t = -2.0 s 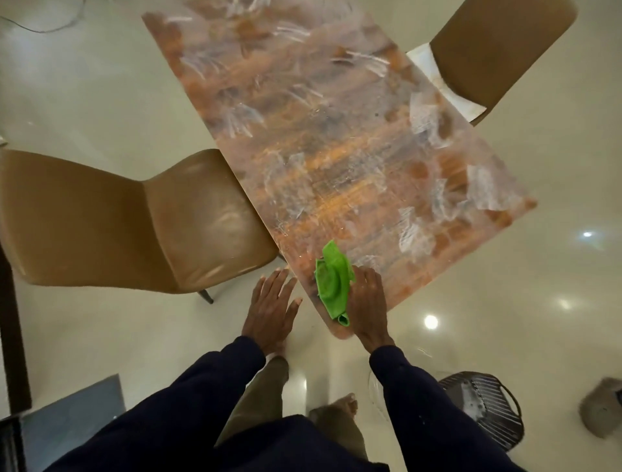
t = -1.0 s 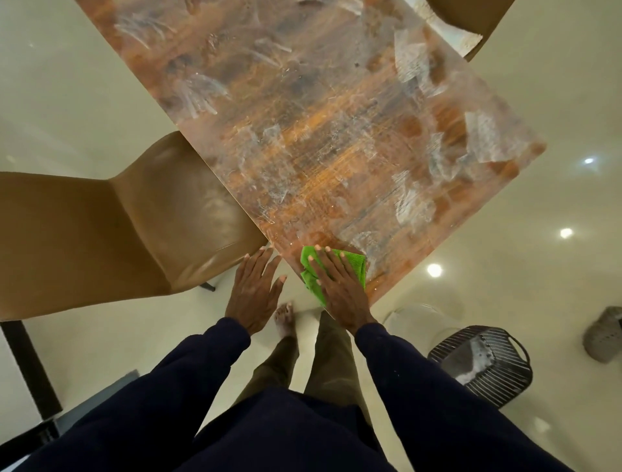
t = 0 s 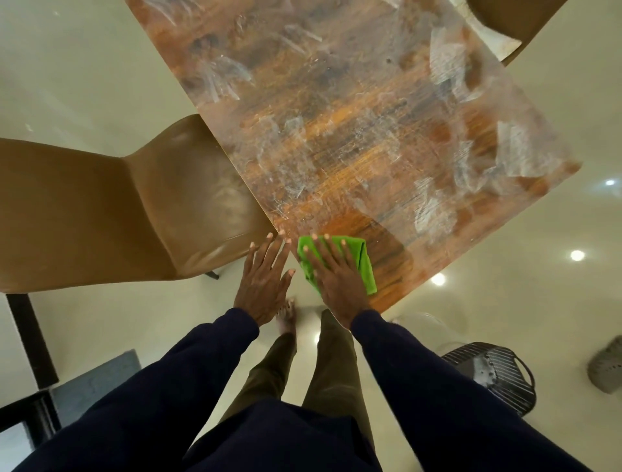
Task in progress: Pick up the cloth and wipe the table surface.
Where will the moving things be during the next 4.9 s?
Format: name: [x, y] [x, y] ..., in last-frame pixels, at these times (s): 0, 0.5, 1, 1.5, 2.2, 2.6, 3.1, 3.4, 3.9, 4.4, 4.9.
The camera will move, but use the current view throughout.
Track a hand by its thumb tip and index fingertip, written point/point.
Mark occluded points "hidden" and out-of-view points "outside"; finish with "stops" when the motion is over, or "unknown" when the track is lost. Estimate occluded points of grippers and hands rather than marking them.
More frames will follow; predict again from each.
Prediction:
green cleaning cloth: [337, 264] [321, 251] [323, 255] [315, 250] [384, 295] [357, 269] [390, 212] [418, 192] [418, 180] [413, 192] [386, 209]
left hand: [289, 268]/[285, 242] [277, 263]/[271, 237] [278, 259]/[273, 234] [271, 256]/[266, 231] [297, 266]/[295, 239] [318, 256]/[311, 231] [337, 232]/[323, 209] [336, 232]/[321, 208] [336, 233]/[322, 209] [336, 232]/[322, 209] [298, 253]/[283, 231]
right hand: [316, 274]/[310, 244] [312, 261]/[301, 235] [311, 268]/[294, 241] [306, 267]/[293, 238] [365, 303]/[366, 274] [333, 281]/[331, 249] [369, 223]/[369, 196] [402, 189]/[401, 167] [397, 177]/[394, 157] [396, 193]/[391, 171] [364, 210]/[356, 189]

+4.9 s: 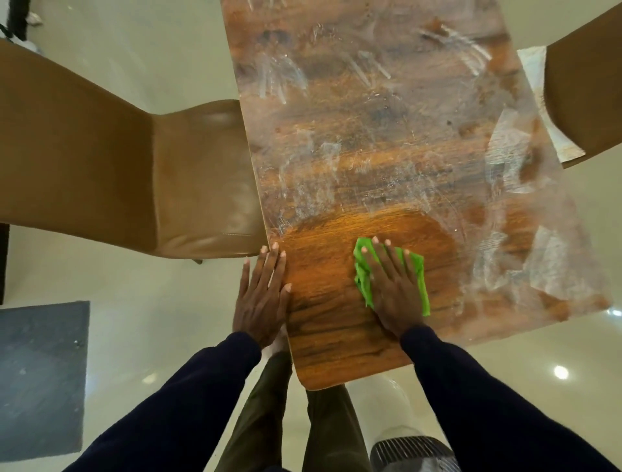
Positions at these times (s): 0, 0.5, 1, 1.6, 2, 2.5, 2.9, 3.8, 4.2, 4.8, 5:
green cleaning cloth: [391, 274] [345, 287] [350, 357] [406, 335] [336, 305] [393, 297] [430, 319] [444, 274] [436, 241] [438, 283] [495, 268]
left hand: [282, 284]/[275, 254] [243, 295]/[237, 264] [281, 295]/[278, 266] [330, 279]/[328, 251] [278, 284]/[276, 256] [281, 295]/[280, 264] [342, 295]/[340, 264] [376, 268]/[369, 237] stops
right hand: [368, 266]/[368, 240] [317, 293]/[314, 260] [336, 355]/[340, 321] [386, 326]/[391, 298] [307, 312]/[314, 280] [375, 285]/[385, 258] [409, 315]/[416, 289] [431, 274]/[435, 244] [421, 249]/[418, 222] [425, 292]/[417, 262] [473, 260]/[476, 233]

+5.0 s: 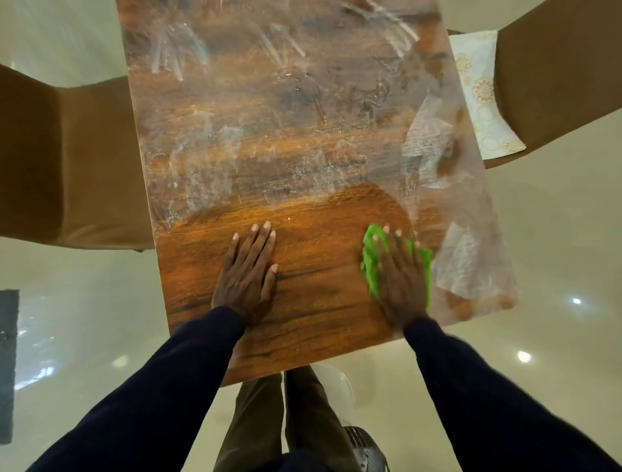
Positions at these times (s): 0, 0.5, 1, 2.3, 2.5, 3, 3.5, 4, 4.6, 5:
green cleaning cloth: [396, 267] [397, 313] [410, 314] [425, 191] [395, 240] [390, 232] [475, 230] [498, 241] [488, 241] [452, 227]
left hand: [270, 264]/[266, 232] [272, 268]/[270, 237] [346, 266]/[341, 236] [346, 260]/[332, 231] [346, 260]/[332, 231] [345, 261]/[332, 232] [390, 253]/[382, 227] [411, 250]/[402, 224] [411, 248]/[400, 223] [406, 248]/[392, 223]
right hand: [376, 258]/[381, 229] [374, 315]/[383, 285] [396, 306]/[404, 277] [408, 184]/[411, 157] [377, 252]/[367, 225] [373, 245]/[372, 214] [450, 224]/[465, 198] [487, 237]/[482, 213] [470, 244]/[468, 213] [441, 240]/[428, 214]

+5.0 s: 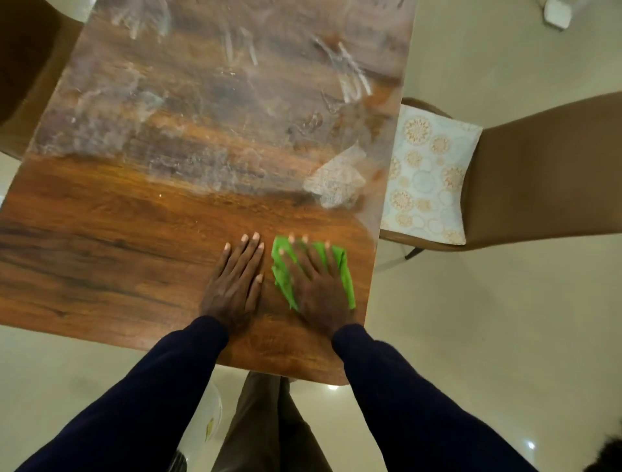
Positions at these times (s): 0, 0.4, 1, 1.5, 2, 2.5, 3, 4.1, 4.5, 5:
green cleaning cloth: [312, 272] [341, 216] [321, 213] [340, 174] [344, 172] [316, 168] [282, 169] [277, 193] [234, 219] [251, 292]
left hand: [257, 273]/[256, 243] [255, 269]/[252, 239] [247, 272]/[233, 248] [286, 250]/[266, 228] [286, 249]/[263, 229] [213, 249]/[187, 232] [203, 241]/[178, 225] [197, 241]/[171, 225] [176, 291]/[150, 276] [173, 303]/[152, 286]
right hand: [295, 280]/[295, 250] [320, 213]/[321, 186] [302, 228]/[294, 201] [323, 175]/[312, 153] [322, 174]/[310, 154] [299, 171]/[288, 150] [264, 173]/[248, 153] [267, 204]/[244, 191] [218, 229]/[198, 217] [249, 317]/[216, 302]

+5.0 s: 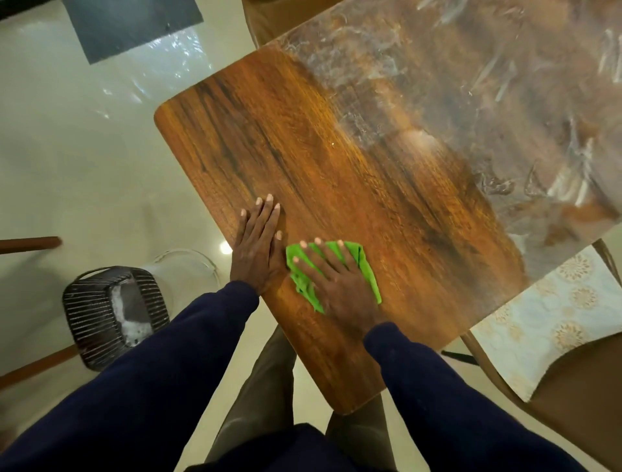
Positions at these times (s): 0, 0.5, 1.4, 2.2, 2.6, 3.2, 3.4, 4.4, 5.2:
green cleaning cloth: [331, 274] [370, 276] [507, 286] [521, 189] [528, 181] [483, 134] [466, 169] [474, 184] [587, 214]
left hand: [275, 231]/[272, 205] [306, 241]/[305, 214] [428, 246]/[434, 218] [432, 224]/[429, 194] [431, 220]/[422, 190] [420, 203]/[405, 177] [422, 202]/[406, 176] [424, 202]/[405, 176] [493, 193]/[478, 167]
right hand: [313, 290]/[303, 258] [343, 274]/[352, 244] [503, 272]/[506, 247] [499, 183]/[499, 160] [507, 169]/[513, 144] [457, 133]/[459, 105] [451, 170]/[441, 144] [456, 195]/[454, 166] [572, 209]/[562, 183]

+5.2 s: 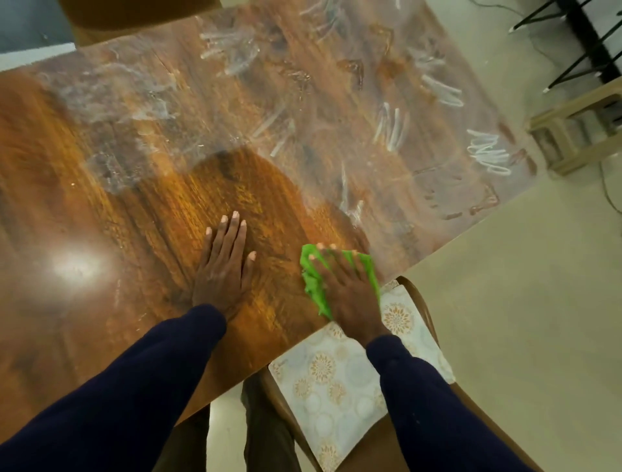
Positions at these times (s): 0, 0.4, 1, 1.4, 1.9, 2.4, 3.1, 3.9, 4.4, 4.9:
green cleaning cloth: [338, 278] [304, 204] [284, 203] [294, 182] [378, 240] [334, 282] [274, 240] [127, 324] [181, 311] [203, 398]
left hand: [247, 251]/[236, 223] [243, 250]/[228, 221] [242, 249]/[229, 221] [240, 248]/[228, 220] [243, 250]/[234, 223] [229, 257]/[222, 230] [71, 327]/[56, 297] [8, 334]/[1, 299] [20, 348]/[19, 307] [78, 397]/[91, 348]
right hand: [321, 272]/[322, 244] [284, 213]/[281, 186] [273, 214]/[261, 186] [276, 188]/[274, 161] [365, 230]/[369, 206] [319, 286]/[317, 254] [259, 233]/[260, 203] [101, 332]/[97, 298] [147, 320]/[165, 285] [195, 424]/[201, 374]

